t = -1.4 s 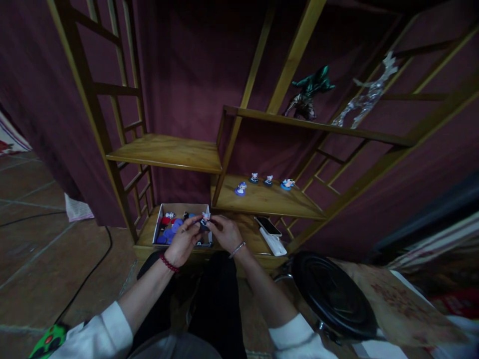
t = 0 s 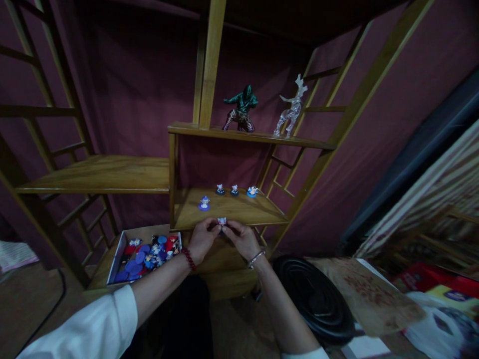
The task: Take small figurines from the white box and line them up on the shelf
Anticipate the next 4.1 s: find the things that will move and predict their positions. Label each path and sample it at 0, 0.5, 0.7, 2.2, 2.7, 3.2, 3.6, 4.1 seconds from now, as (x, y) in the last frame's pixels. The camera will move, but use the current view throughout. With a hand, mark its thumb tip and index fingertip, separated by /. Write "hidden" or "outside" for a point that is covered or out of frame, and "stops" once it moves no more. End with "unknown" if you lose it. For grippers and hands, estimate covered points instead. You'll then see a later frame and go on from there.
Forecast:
small white figurine on a black base: (222, 223) (228, 216) (227, 214) (212, 194) (206, 189) stops
left hand: (221, 228)/(223, 224) (225, 220)/(227, 217) (227, 219)/(228, 213) (200, 194)/(202, 193) (198, 187)/(202, 189) stops
right hand: (223, 228)/(220, 222) (227, 221)/(225, 217) (228, 218)/(225, 214) (212, 195)/(211, 193) (207, 190)/(206, 188) stops

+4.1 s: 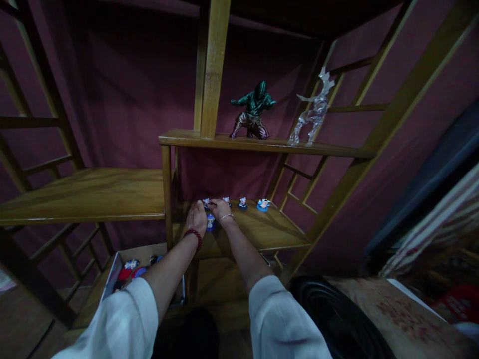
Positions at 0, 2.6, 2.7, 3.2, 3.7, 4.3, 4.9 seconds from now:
left hand: (199, 202)/(202, 205) (191, 204)/(196, 203) (193, 206)/(194, 202) (198, 216)/(201, 209) (200, 217)/(203, 209) (201, 211)/(203, 206) (198, 210)/(202, 206)
right hand: (209, 206)/(207, 202) (221, 214)/(217, 212) (221, 215)/(216, 213) (221, 215)/(215, 214) (232, 210)/(228, 209) (219, 215)/(213, 203) (228, 208)/(223, 202)

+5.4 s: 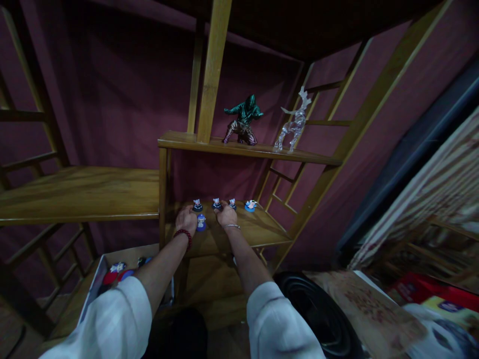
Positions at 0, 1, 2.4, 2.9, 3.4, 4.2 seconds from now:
left hand: (191, 211)/(194, 207) (192, 210)/(194, 207) (190, 223)/(191, 212) (189, 232)/(192, 220) (189, 235)/(195, 225) (191, 234)/(197, 225)
right hand: (216, 210)/(221, 202) (212, 208)/(216, 204) (214, 225)/(209, 221) (213, 225)/(208, 221) (211, 231)/(204, 217) (197, 231)/(201, 225)

